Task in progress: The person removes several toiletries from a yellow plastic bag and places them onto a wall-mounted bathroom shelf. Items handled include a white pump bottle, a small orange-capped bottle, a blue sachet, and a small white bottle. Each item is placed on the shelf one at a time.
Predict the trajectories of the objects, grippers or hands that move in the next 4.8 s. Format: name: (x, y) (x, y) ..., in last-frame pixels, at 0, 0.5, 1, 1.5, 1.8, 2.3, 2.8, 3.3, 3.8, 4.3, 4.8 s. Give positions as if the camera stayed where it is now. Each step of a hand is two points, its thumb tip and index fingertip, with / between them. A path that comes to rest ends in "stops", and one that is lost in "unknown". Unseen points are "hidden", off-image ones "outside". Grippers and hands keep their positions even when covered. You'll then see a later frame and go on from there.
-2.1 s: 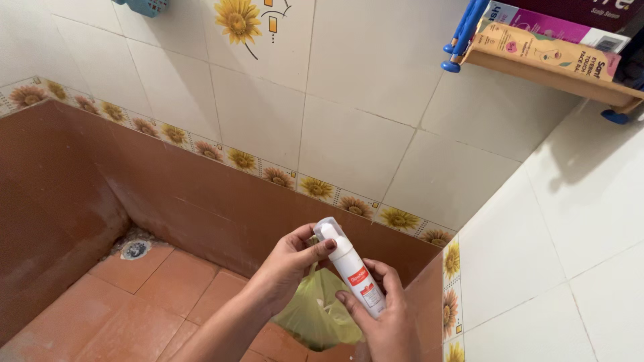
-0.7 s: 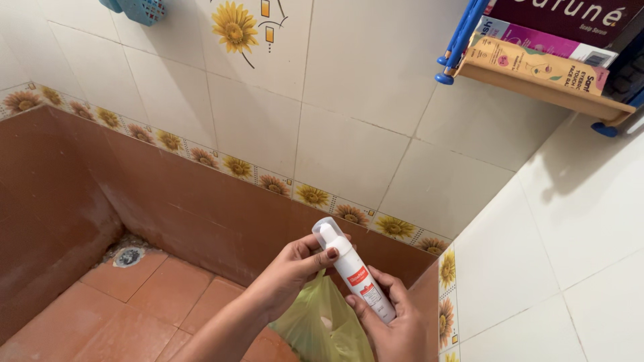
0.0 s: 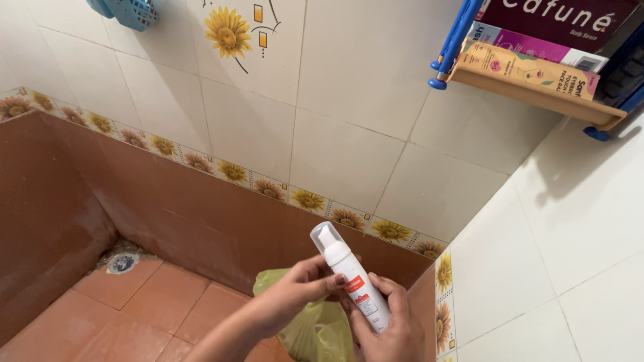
white pump bottle with red label: (351, 278) (347, 279) (344, 282) (343, 280) (352, 277) (365, 276) (374, 277) (376, 276) (372, 278) (368, 277) (357, 279)
yellow plastic bag: (314, 324) (317, 340) (312, 330) (315, 341) (320, 336) (311, 317) (323, 321) (334, 331) (329, 330) (329, 332) (322, 327)
left hand: (343, 277)/(354, 271) (346, 284)/(350, 278) (343, 289)/(350, 278) (340, 289)/(350, 277) (347, 276)/(350, 263) (329, 247)/(344, 249) (347, 260)/(354, 252) (361, 270)/(366, 264) (356, 268)/(362, 263) (354, 269)/(362, 267) (341, 252)/(353, 258)
right hand: (356, 308)/(375, 282) (343, 303)/(370, 276) (338, 308)/(360, 278) (335, 309)/(367, 268) (344, 304)/(366, 272) (359, 304)/(365, 280) (369, 301)/(376, 276) (372, 299)/(376, 280) (366, 301)/(372, 281) (363, 303)/(371, 278) (351, 307)/(364, 280)

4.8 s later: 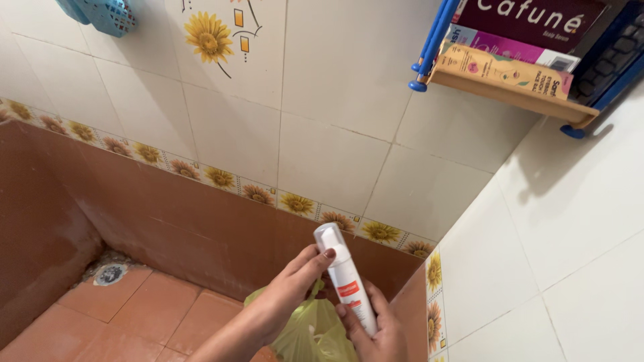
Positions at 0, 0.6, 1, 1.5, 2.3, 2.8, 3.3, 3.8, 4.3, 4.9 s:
white pump bottle with red label: (345, 280) (321, 291) (320, 292) (317, 295) (310, 295) (309, 285) (306, 280) (292, 266) (296, 274) (298, 270)
yellow plastic bag: (310, 330) (299, 327) (298, 331) (291, 335) (284, 339) (293, 331) (286, 332) (278, 319) (277, 320) (284, 324)
left hand: (328, 253)/(340, 259) (318, 255)/(334, 261) (317, 257)/(335, 264) (312, 260)/(323, 261) (306, 254)/(318, 259) (299, 249)/(313, 252) (288, 243)/(301, 240) (272, 231)/(284, 230) (281, 236)/(294, 236) (282, 235)/(294, 241)
right hand: (340, 307)/(352, 280) (320, 319)/(335, 278) (318, 322)/(332, 284) (323, 322)/(322, 295) (327, 312)/(314, 298) (316, 321)/(326, 292) (319, 312)/(321, 292) (320, 309)/(324, 282) (340, 306)/(318, 307) (328, 312)/(330, 296)

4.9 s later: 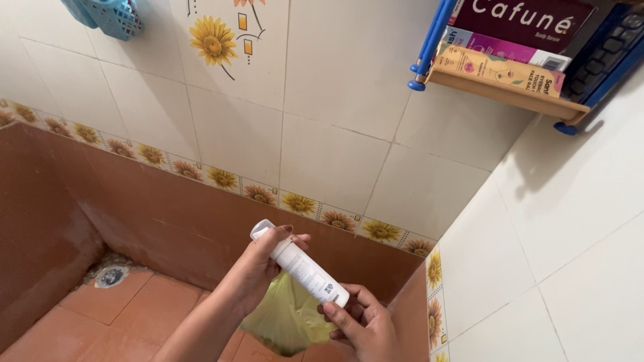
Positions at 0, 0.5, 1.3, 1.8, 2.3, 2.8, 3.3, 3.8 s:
white pump bottle with red label: (301, 265) (298, 270) (295, 276) (299, 281) (304, 281) (305, 283) (318, 303) (329, 300)
yellow plastic bag: (288, 317) (280, 312) (276, 319) (279, 319) (285, 328) (278, 318) (287, 346) (304, 352)
left hand: (285, 230)/(296, 236) (282, 234)/(298, 243) (287, 241)/(302, 249) (291, 239)/(304, 251) (295, 243)/(302, 252) (297, 247)/(307, 252) (339, 272)/(342, 271) (349, 318)/(360, 293)
right hand: (330, 306)/(332, 291) (339, 294)/(320, 302) (314, 319)/(322, 299) (343, 303)/(312, 308) (319, 312)/(311, 300) (324, 311)/(308, 305) (305, 323)/(309, 294) (313, 326)/(322, 297)

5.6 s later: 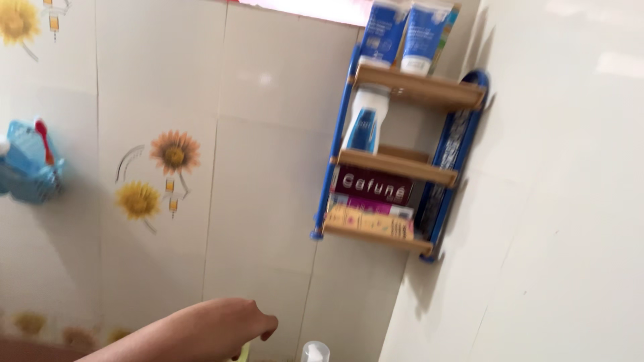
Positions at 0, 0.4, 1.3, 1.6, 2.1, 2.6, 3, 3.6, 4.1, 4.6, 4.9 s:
white pump bottle with red label: hidden hidden (443, 69) (475, 12) (470, 18) (463, 25) (463, 20) (452, 25) (456, 28) stops
yellow plastic bag: (240, 354) (260, 211) (295, 144) (293, 122) (294, 109) (293, 112) (288, 119) (287, 111) (301, 110) stops
left hand: (235, 349)/(259, 336) (277, 193)/(271, 184) (321, 125)/(313, 121) (317, 113)/(309, 110) (321, 99)/(313, 98) (325, 98)/(318, 99) (325, 97)/(318, 98) (322, 94)/(315, 95) (326, 98)/(319, 98) stops

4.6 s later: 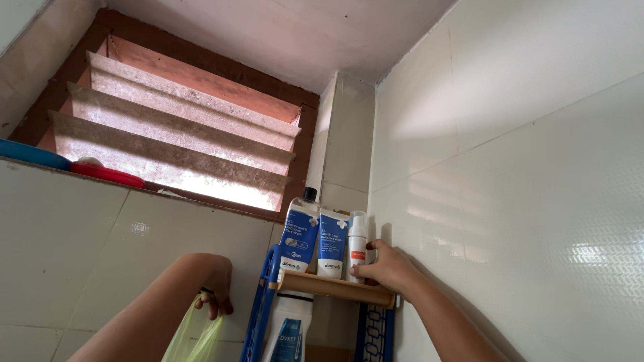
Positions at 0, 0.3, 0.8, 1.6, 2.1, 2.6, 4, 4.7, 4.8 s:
white pump bottle with red label: (357, 247) (358, 247) (356, 247) (357, 206) (302, 225) (305, 221) (357, 212) (355, 240) (355, 240)
yellow plastic bag: (195, 334) (193, 337) (195, 331) (198, 329) (212, 316) (208, 310) (197, 323) (201, 316) (202, 315)
left hand: (228, 313)/(218, 312) (228, 314)/(217, 313) (229, 312)/(217, 312) (232, 309)/(225, 307) (240, 308)/(230, 307) (238, 298)/(229, 296) (233, 306)/(223, 305) stops
right hand: (352, 273)/(370, 249) (351, 274)/(369, 250) (350, 272)/(368, 250) (351, 225)/(372, 205) (299, 243)/(317, 221) (298, 243)/(315, 225) (349, 226)/(368, 209) (348, 264)/(368, 236) (347, 265)/(368, 236)

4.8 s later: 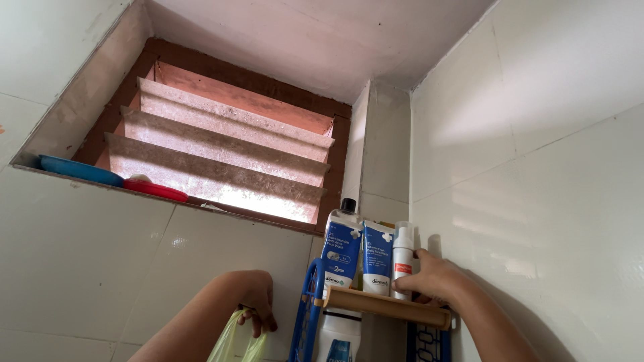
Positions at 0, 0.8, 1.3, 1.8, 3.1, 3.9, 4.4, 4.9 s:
yellow plastic bag: (240, 342) (245, 333) (246, 317) (244, 319) (238, 325) stops
right hand: (395, 289)/(416, 256) (397, 236)/(406, 210) (379, 238)/(377, 209) (376, 278)/(369, 210) (389, 251)/(418, 208) (396, 255)/(424, 218) stops

